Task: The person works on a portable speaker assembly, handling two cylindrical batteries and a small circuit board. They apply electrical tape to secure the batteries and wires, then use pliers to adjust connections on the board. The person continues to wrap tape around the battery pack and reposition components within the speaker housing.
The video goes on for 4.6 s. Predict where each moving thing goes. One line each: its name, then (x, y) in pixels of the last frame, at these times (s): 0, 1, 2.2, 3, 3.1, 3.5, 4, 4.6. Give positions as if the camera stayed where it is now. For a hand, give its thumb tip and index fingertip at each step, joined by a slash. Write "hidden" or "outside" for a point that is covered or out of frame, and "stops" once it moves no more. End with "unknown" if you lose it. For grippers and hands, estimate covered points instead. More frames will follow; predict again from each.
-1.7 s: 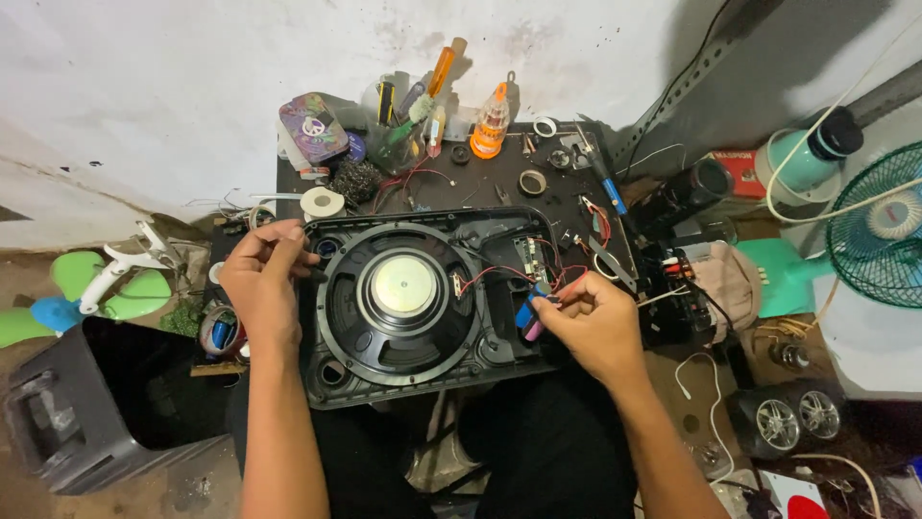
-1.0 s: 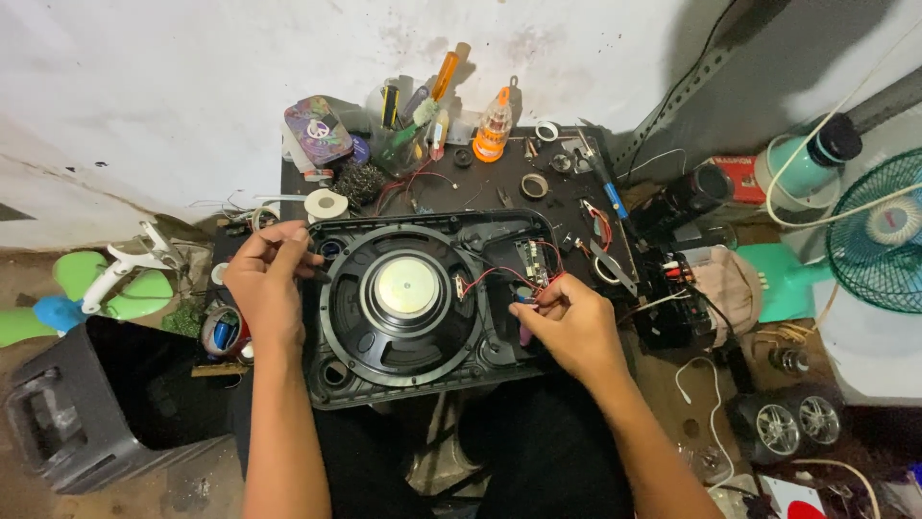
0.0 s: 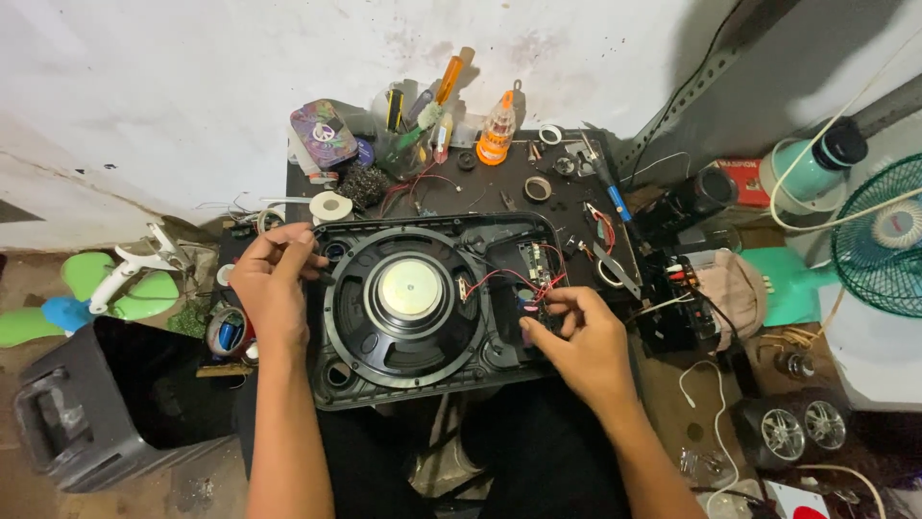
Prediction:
right hand: (527, 326)/(552, 302) (521, 327)/(543, 312) (524, 324)/(541, 318) (530, 329)/(543, 312) stops

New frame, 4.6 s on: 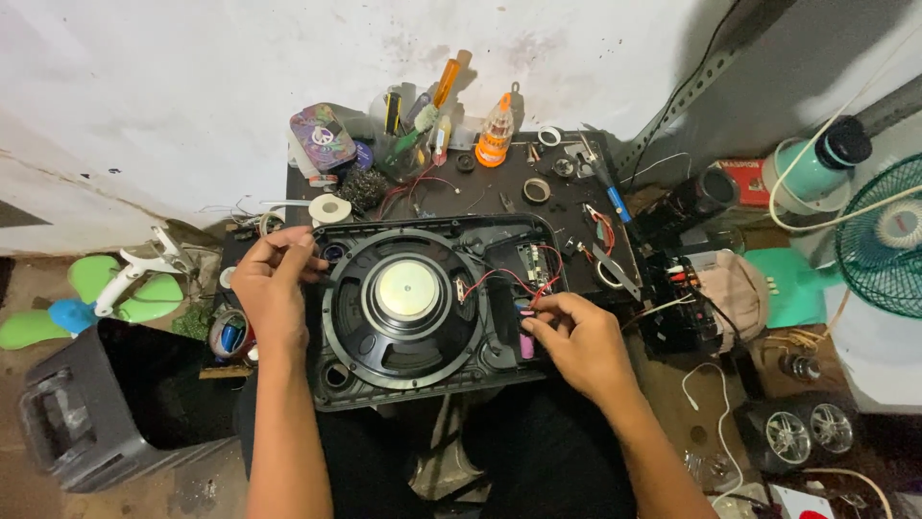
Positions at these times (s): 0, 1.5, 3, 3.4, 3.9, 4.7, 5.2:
pink and blue battery pack: (526, 333) (526, 333) (529, 314) (530, 317) (529, 327) stops
right hand: (529, 327)/(535, 309) (565, 304)/(569, 299) (529, 317)/(544, 318) (537, 313)/(554, 317) (524, 322)/(544, 322) (571, 305)/(569, 291) (567, 285)/(556, 279)

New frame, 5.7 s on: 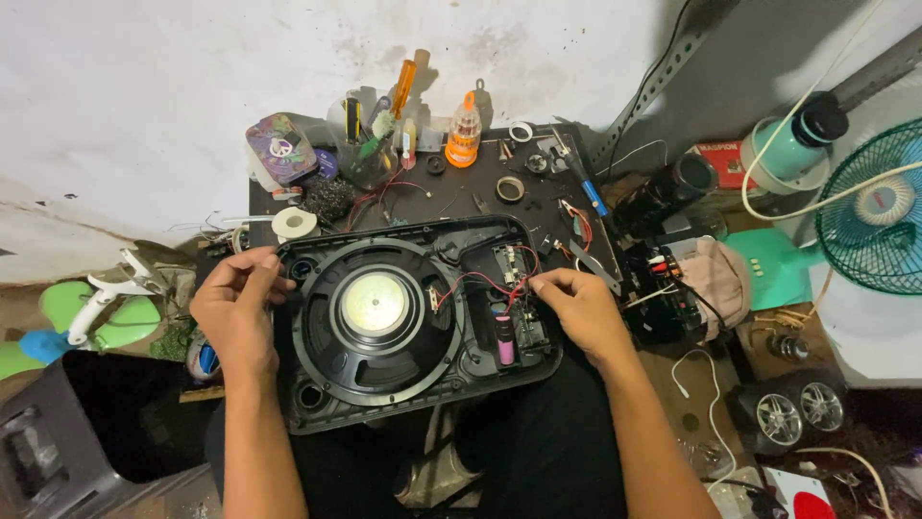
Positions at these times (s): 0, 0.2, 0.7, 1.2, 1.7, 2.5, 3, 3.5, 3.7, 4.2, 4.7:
right hand: (534, 282)/(526, 282) (526, 285)/(522, 283) (523, 288)/(523, 286) (531, 290)/(528, 296) (533, 281)/(525, 286) (545, 273)/(538, 254) (537, 279)/(523, 257) (528, 269)/(515, 253) (528, 269)/(520, 249) (522, 274)/(519, 248) (542, 255)/(530, 243)

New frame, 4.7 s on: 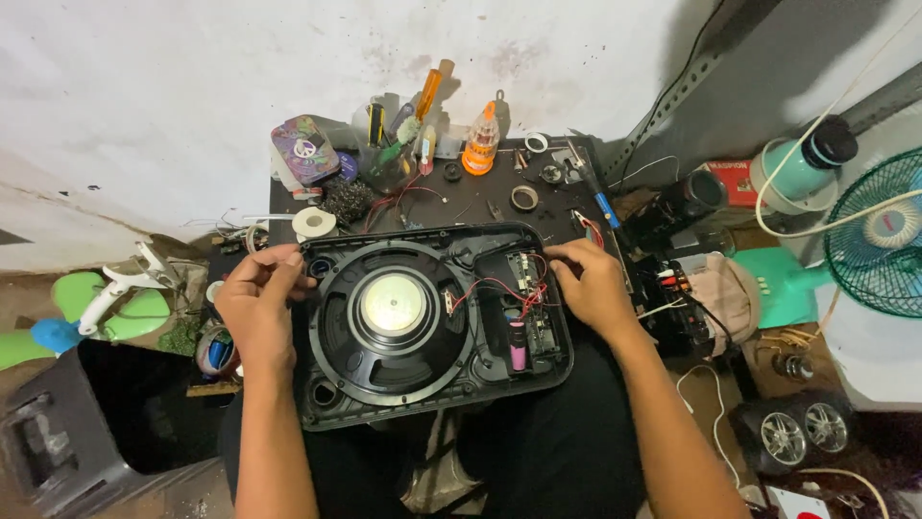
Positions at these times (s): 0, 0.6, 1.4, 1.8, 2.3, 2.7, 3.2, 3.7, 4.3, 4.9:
pink and blue battery pack: (516, 345) (516, 345) (516, 345) (517, 337) (523, 314) (530, 330) (548, 310) stops
right hand: (555, 263)/(544, 251) (552, 264)/(538, 260) (532, 321)/(542, 324) (504, 337)/(528, 336) (520, 316)/(538, 307) (546, 334)/(536, 321) (551, 340)/(531, 333) (545, 342)/(532, 337) (543, 346)/(533, 342) (541, 342)/(531, 335)

